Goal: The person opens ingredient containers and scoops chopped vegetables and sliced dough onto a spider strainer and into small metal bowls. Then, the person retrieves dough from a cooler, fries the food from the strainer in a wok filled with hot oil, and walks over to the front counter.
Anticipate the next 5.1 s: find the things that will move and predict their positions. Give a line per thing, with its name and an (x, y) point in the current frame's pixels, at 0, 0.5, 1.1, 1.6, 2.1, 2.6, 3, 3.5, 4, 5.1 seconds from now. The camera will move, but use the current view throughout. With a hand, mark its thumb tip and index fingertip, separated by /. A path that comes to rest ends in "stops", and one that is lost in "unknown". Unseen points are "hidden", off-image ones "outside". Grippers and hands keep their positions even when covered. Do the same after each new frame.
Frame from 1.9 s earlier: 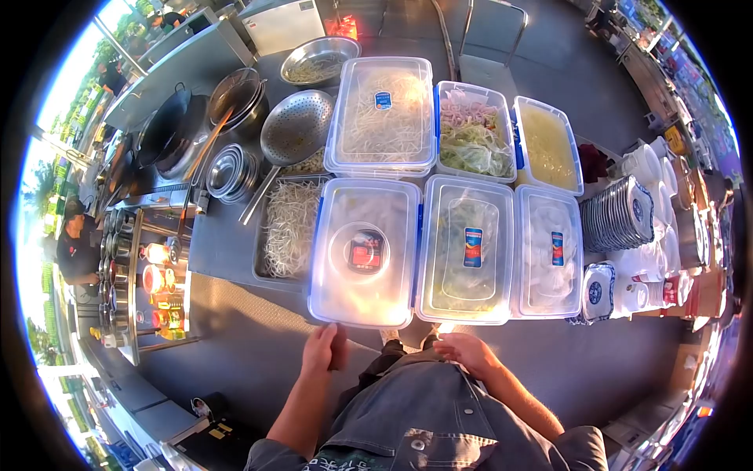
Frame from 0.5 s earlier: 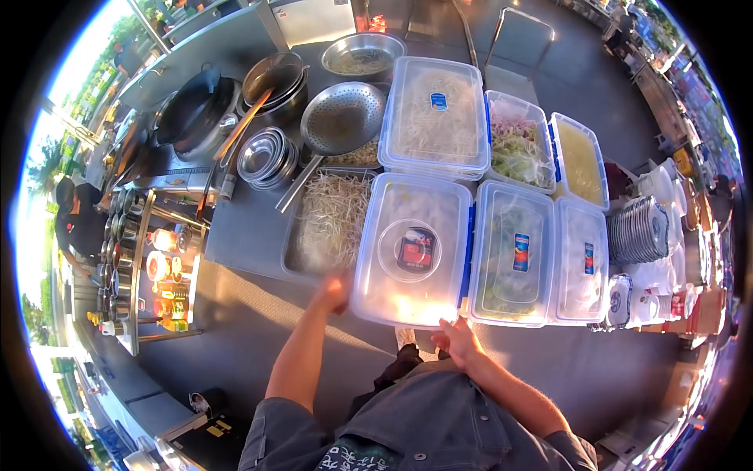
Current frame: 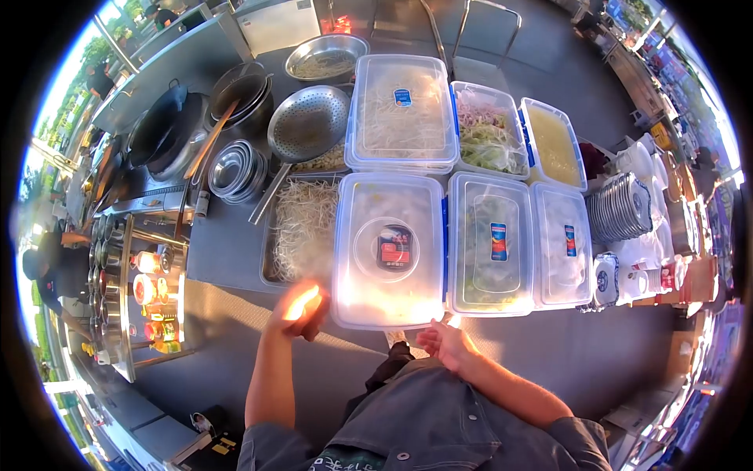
large clear lid with red-black label: (389, 250) (415, 240) (523, 205) (549, 253) stops
reddish-brown cloth: (314, 318) (358, 337) (370, 344) (396, 336) (437, 280) (490, 279) stops
clear round plastic bowl: (386, 250) (386, 250) (386, 250) (386, 250) (386, 250) (445, 206) (437, 196) (422, 204) (242, 277) (216, 222)
left hand: (310, 289)/(322, 296) (352, 308)/(378, 311) (371, 316)/(398, 317) (413, 309)/(429, 311) (468, 252)/(466, 265) (512, 261)/(509, 245) (429, 225)/(424, 231) (397, 227)/(400, 234) (234, 300)/(236, 299) (218, 190)/(219, 184)
right hand: (432, 321)/(426, 329) (413, 355)/(434, 305) (575, 282)/(576, 261) (573, 307)/(571, 298) (523, 398)/(510, 384) (551, 405)/(540, 392) (537, 393)/(530, 384) (507, 386)/(499, 383) (453, 339)/(446, 337) (330, 312)/(332, 308)

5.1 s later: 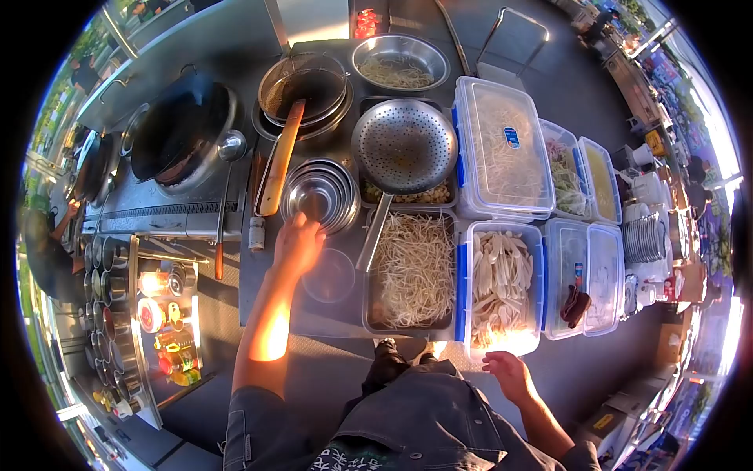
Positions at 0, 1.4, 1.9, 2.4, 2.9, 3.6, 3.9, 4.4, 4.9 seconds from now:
small steel bowl: (313, 203) (286, 292) (290, 301) (294, 309) stops
small steel bowl: hidden (314, 206) (311, 210) (274, 264) (282, 258) stops
perforated steel strainer ladle: (405, 146) (405, 146) (405, 146) (405, 146) (405, 146) (405, 134) (375, 69) (301, 79) (301, 79)
mesh strainer with wooden handle: (302, 91) (302, 91) (302, 91) (302, 91) (302, 91) (302, 91) (302, 91) (281, 122) (281, 123)
left hand: (318, 232)/(316, 224) (308, 307)/(302, 292) (322, 238)/(317, 236) (285, 288)/(284, 288) (325, 229)/(317, 214) (393, 270)/(390, 267) (358, 215)/(357, 214) (278, 189)/(265, 182) (327, 235)/(323, 231)
right hand: (492, 364)/(487, 358) (484, 367)/(481, 359) (487, 374)/(483, 366) (484, 371)/(481, 363) (476, 369)/(473, 361) stops

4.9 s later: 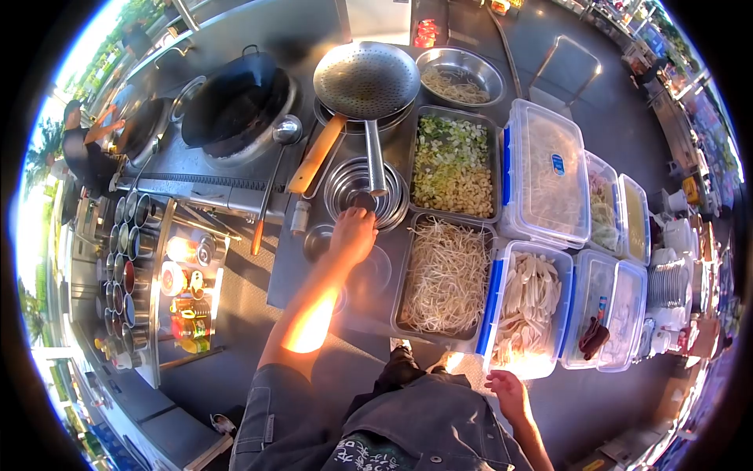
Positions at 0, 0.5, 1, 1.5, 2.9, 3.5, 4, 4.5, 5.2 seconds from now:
medium steel bowl: (360, 199) (360, 198) (351, 196) (381, 324) (126, 257) (117, 244) (110, 233) (129, 269) (185, 310)
left hand: (375, 228)/(371, 224) (371, 222)/(370, 217) (367, 221)/(367, 216) (393, 358)/(392, 349) (122, 270)/(124, 270) unknown
right hand: (495, 380)/(492, 372) (492, 382)/(489, 374) (489, 374)/(487, 366) (424, 338)/(421, 334) (145, 252)/(149, 259) unknown

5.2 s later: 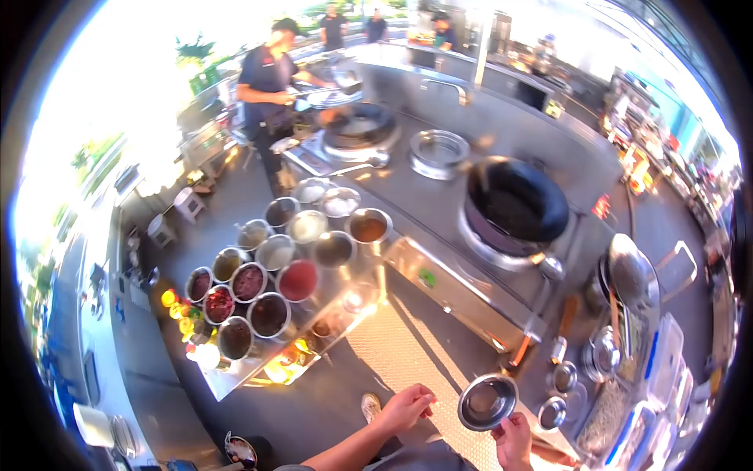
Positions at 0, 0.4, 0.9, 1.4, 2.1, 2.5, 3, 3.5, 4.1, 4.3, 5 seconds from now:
medium steel bowl: (487, 402) (569, 431) (624, 434) (633, 402) (634, 381) (635, 384) (649, 395) (642, 465) hidden hidden hidden
left hand: (429, 396)/(433, 400) (539, 410)/(538, 411) (636, 394)/(639, 383) (622, 358)/(628, 343) (643, 365)/(643, 360) (635, 366)/(635, 362) (646, 359)/(649, 351) (647, 426)/(648, 424) outside/(658, 462) outside/(653, 469) unknown
right hand: (505, 417)/(506, 414) (574, 451)/(574, 453) (620, 451)/(619, 453) (633, 416)/(633, 419) (634, 393)/(632, 396) (633, 396)/(631, 398) (647, 410)/(643, 412) outside unknown

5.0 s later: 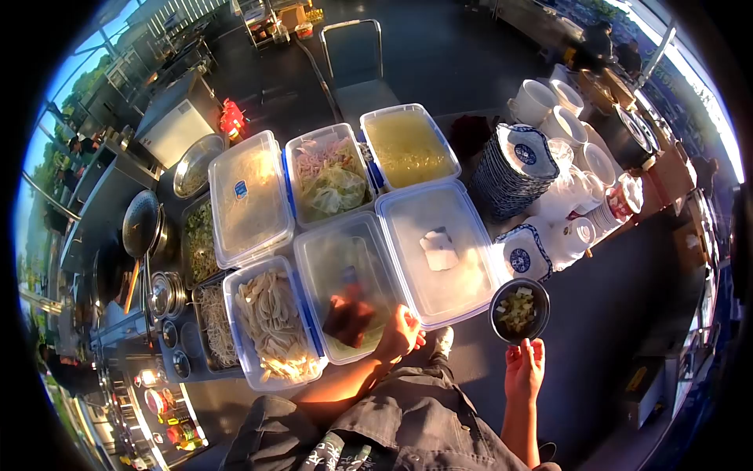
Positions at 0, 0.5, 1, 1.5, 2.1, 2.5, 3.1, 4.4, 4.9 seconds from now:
clear lid with blue-red label: (347, 284) (347, 284) (347, 284) (356, 290) (351, 288) (350, 285) (258, 331) (260, 206) (260, 206)
medium steel bowl: (519, 311) (509, 252) (472, 237) (458, 243) (461, 244) (460, 247) (436, 249) (439, 253) (441, 254)
left hand: (419, 319)/(414, 318) (355, 286)/(338, 268) (360, 312)/(340, 291) (320, 348)/(312, 347) (328, 355)/(329, 354) (316, 352)/(319, 336) (238, 391)/(240, 378) (267, 256)/(266, 253) (334, 279)/(334, 271)
right hand: (528, 342)/(531, 344) (529, 272)/(533, 274) (496, 256)/(500, 257) (484, 259)/(487, 261) (487, 262)/(491, 263) (485, 263)/(489, 265) (463, 263)/(465, 264) (464, 269)/(467, 270) (465, 269)/(470, 271)

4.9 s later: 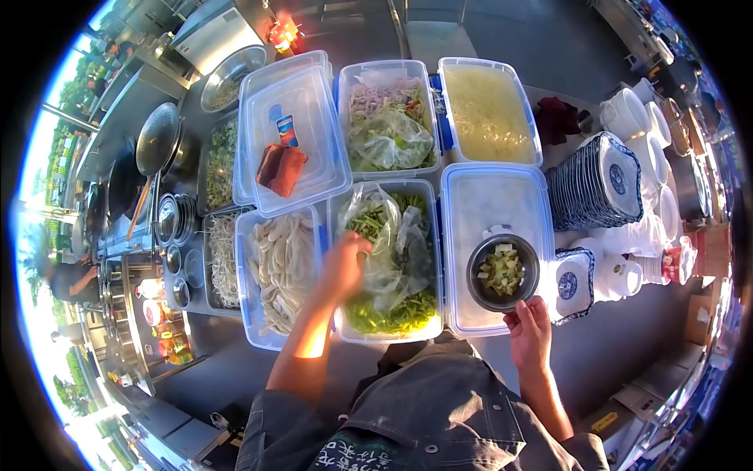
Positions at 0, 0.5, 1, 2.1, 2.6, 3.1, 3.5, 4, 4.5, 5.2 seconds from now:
small steel bowl: (181, 292) (181, 292) (181, 292) (181, 292) (181, 292) (181, 292) (181, 292) (181, 292) (181, 292) (165, 267)
medium steel bowl: (502, 272) (466, 267) (431, 255) (434, 258) (432, 259) (406, 278) (241, 331) (172, 319) (164, 315) (172, 295)
left hand: (368, 257)/(370, 247) (378, 254)/(383, 229) (367, 236)/(368, 221) (392, 251)/(393, 238) (381, 251)/(374, 240) (372, 289)/(368, 292) (238, 354)/(242, 353) (177, 332)/(177, 330) (167, 326)/(167, 326) (173, 307)/(174, 307)
right hand: (523, 302)/(526, 305) (491, 295)/(493, 298) (453, 280)/(456, 282) (457, 282)/(458, 284) (456, 284)/(456, 285) (438, 301)/(436, 300) (394, 329)/(387, 327) (232, 330)/(233, 327) (182, 311)/(188, 312) (168, 273)/(171, 277)

